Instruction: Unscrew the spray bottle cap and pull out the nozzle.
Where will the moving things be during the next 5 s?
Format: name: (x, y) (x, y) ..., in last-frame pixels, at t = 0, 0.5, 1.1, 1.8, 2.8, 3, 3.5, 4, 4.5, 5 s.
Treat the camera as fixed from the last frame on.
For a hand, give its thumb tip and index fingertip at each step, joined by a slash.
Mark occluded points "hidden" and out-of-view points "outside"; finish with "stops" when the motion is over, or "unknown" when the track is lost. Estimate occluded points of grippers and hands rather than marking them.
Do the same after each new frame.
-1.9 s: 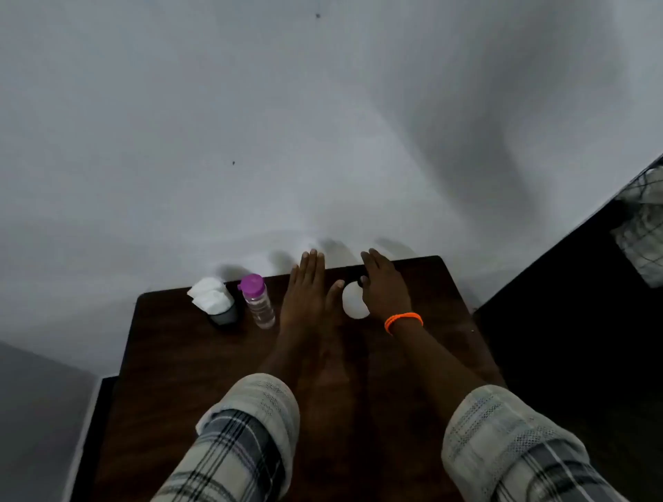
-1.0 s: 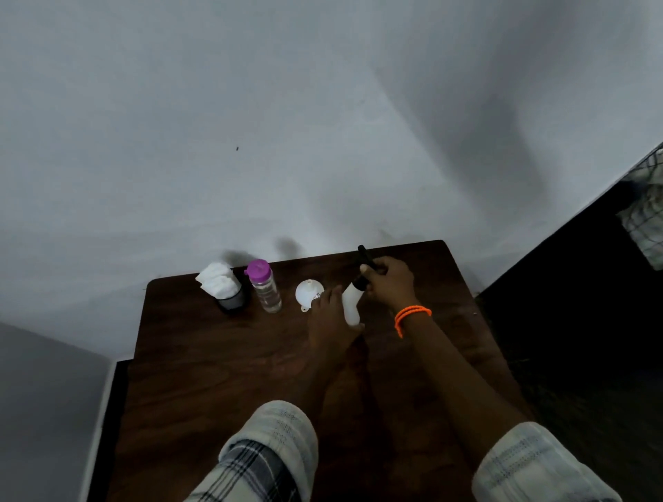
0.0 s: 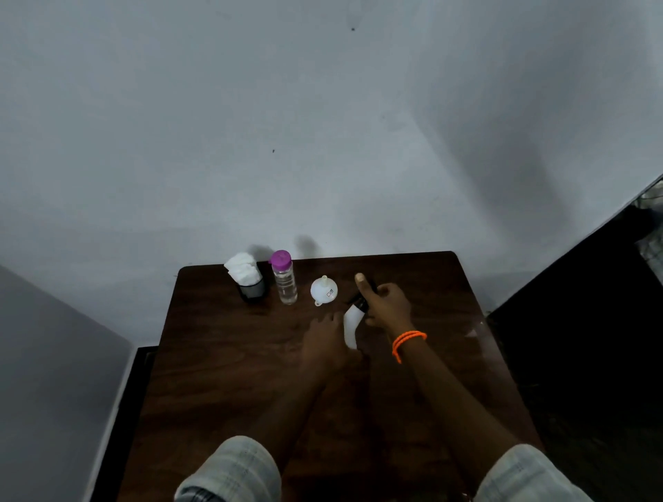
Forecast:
white plastic spray bottle: (349, 333) (339, 350) (344, 343) (337, 351) (336, 354) (335, 355) (330, 352) (316, 345) stops
black spray nozzle with tube: (365, 293) (354, 293) (350, 285) (333, 288) (333, 293) (333, 294) (346, 279) (397, 269) (403, 301) (407, 306)
left hand: (368, 353)/(345, 326) (357, 360)/(346, 339) (365, 348)/(348, 332) (358, 359)/(341, 335) (357, 365)/(339, 331) (356, 367)/(339, 333) (347, 368)/(332, 337) (336, 359)/(314, 326) (334, 355)/(312, 323) (335, 353)/(313, 322)
right hand: (359, 275)/(370, 294) (353, 304)/(346, 286) (352, 281)/(361, 291) (335, 306)/(337, 299) (335, 319)/(338, 296) (331, 316)/(337, 293) (343, 297)/(345, 278) (384, 280)/(387, 271) (391, 304)/(392, 295) (402, 308)/(395, 297)

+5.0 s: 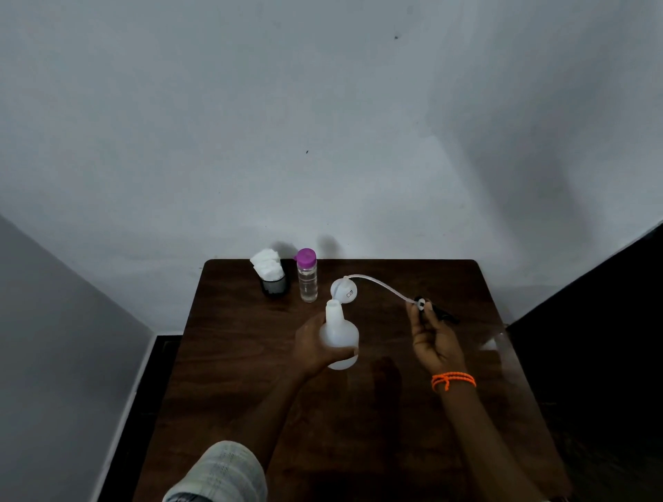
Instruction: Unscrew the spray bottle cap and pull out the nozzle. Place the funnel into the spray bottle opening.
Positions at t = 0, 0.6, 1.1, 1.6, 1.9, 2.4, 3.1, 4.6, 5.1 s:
white plastic spray bottle: (338, 337) (338, 336) (333, 335) (337, 348) (338, 354) (333, 359) stops
black spray nozzle with tube: (431, 309) (439, 306) (433, 297) (383, 338) (374, 347) (373, 347) (375, 354) stops
white funnel: (344, 290) (344, 290) (344, 290) (344, 290) (344, 290) (344, 290) (341, 287) (349, 320) (339, 321)
left hand: (357, 351)/(336, 319) (355, 352)/(337, 321) (345, 355)/(327, 326) (350, 365)/(332, 333) (350, 370)/(331, 338) (325, 384)/(315, 337) (335, 304)/(331, 293) (326, 317)/(334, 302) (316, 315)/(315, 305)
right hand: (428, 310)/(419, 300) (432, 301)/(422, 293) (423, 303)/(427, 296) (371, 350)/(383, 344) (363, 356)/(379, 354) (363, 348)/(387, 360) (349, 298)/(348, 291) (361, 300)/(355, 310) (355, 325)/(353, 314)

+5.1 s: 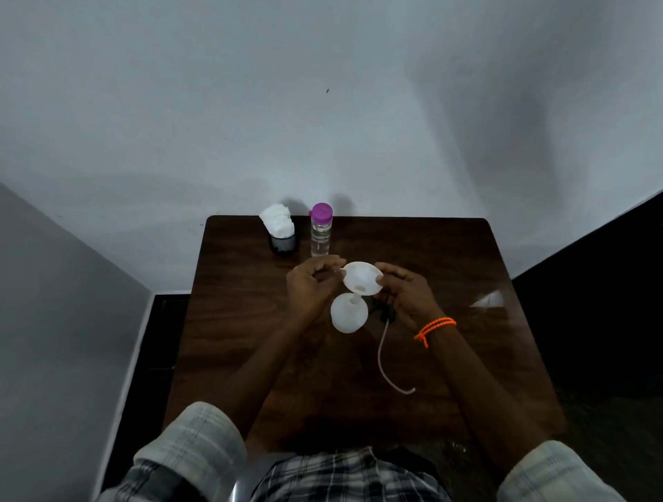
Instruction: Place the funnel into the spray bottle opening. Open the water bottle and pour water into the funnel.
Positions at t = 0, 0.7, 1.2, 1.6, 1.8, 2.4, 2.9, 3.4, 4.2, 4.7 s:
white funnel: (362, 278) (358, 291) stops
clear water bottle: (320, 238) (320, 238) (320, 238) (321, 238) (322, 239) (357, 221) (378, 213) (381, 238) (376, 241) (374, 242)
purple bottle cap: (321, 213) (321, 213) (321, 213) (322, 213) (323, 214) (349, 183) (395, 149) (390, 167) (378, 178) (367, 182)
left hand: (340, 272)/(339, 262) (336, 291)/(337, 279) (315, 273)/(316, 265) (327, 232)/(310, 213) (333, 228)/(321, 212) (359, 196)/(347, 179) (377, 145)/(389, 140) (393, 182)/(389, 163) (372, 190)/(374, 149) (383, 196)/(375, 153)
right hand: (378, 282)/(375, 271) (371, 296)/(371, 279) (374, 272)/(372, 272) (335, 247)/(340, 233) (324, 241)/(324, 230) (343, 221)/(350, 205) (374, 203)/(367, 189) (376, 225)/(366, 220) (365, 233)/(361, 222) (361, 238)/(360, 227)

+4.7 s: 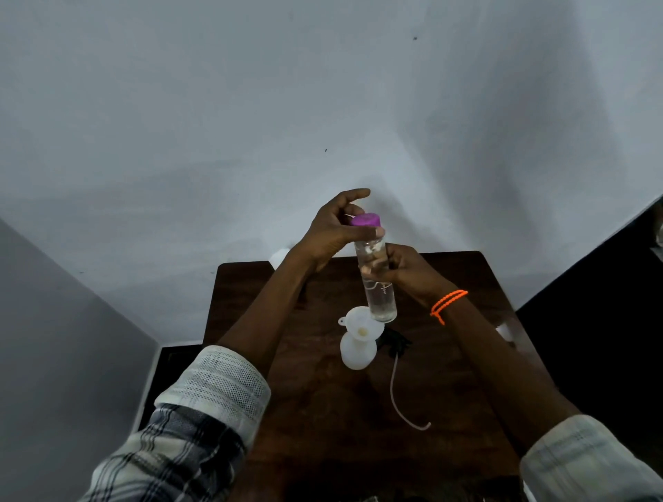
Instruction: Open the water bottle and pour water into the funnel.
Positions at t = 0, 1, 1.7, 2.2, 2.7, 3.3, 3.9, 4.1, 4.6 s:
clear water bottle: (376, 275) (382, 272) (390, 264) (389, 262) (390, 261) (411, 292) (407, 318) (406, 319) (412, 318)
purple bottle cap: (366, 223) (373, 221) (370, 216) (368, 211) (359, 198) hidden hidden hidden hidden
left hand: (380, 232)/(370, 197) (372, 238)/(378, 209) (395, 220)/(374, 209) (393, 206)/(373, 208) (372, 200)/(369, 202) (335, 291)/(332, 302) (346, 322)/(340, 331) stops
right hand: (364, 271)/(362, 261) (369, 271)/(370, 260) (371, 268)/(380, 242) (369, 264)/(379, 240) (376, 268)/(384, 244) (400, 307)/(401, 276) (403, 338)/(401, 304) (402, 338)/(399, 305) (403, 328)/(401, 308)

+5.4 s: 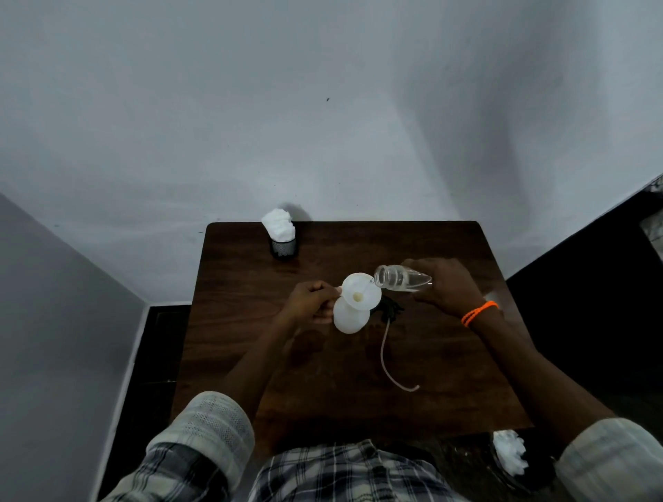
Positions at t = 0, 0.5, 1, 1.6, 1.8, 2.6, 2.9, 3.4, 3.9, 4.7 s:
clear water bottle: (416, 281) (419, 279) (422, 277) (422, 275) (422, 274) (422, 273) stops
right hand: (406, 289)/(401, 267) (411, 290)/(404, 264) (412, 289)/(406, 262) (415, 289)/(408, 261) (415, 289)/(408, 260) (415, 289)/(409, 259) (417, 289)/(410, 259) (420, 289)/(410, 259) (419, 288)/(411, 259) (426, 287)/(413, 258)

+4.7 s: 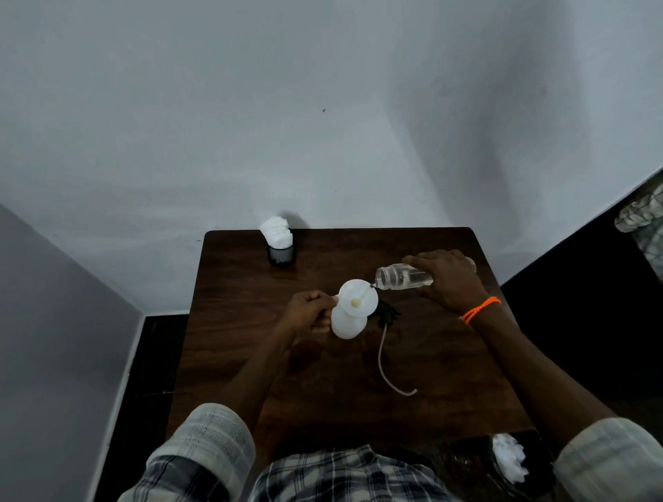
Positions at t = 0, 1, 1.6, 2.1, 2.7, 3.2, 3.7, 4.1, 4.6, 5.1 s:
clear water bottle: (421, 273) (423, 274) (423, 272) (421, 271) (421, 269) (420, 268) (419, 268) (421, 268) (419, 266) (407, 256)
purple bottle cap: hidden hidden hidden hidden hidden hidden hidden hidden (306, 309) (311, 279)
left hand: (337, 300)/(333, 309) (337, 301)/(334, 310) (338, 301)/(333, 310) (336, 301)/(332, 311) (336, 301)/(332, 311) (335, 302)/(333, 309) (331, 304)/(331, 309) (331, 302)/(331, 309) (309, 289)/(316, 306) (320, 257)/(303, 266)
right hand: (421, 291)/(408, 262) (420, 291)/(408, 262) (423, 292)/(408, 263) (422, 290)/(406, 261) (422, 287)/(406, 261) (420, 284)/(406, 262) (419, 284)/(405, 262) (419, 282)/(405, 261) (416, 280)/(404, 257) (399, 276)/(403, 242)

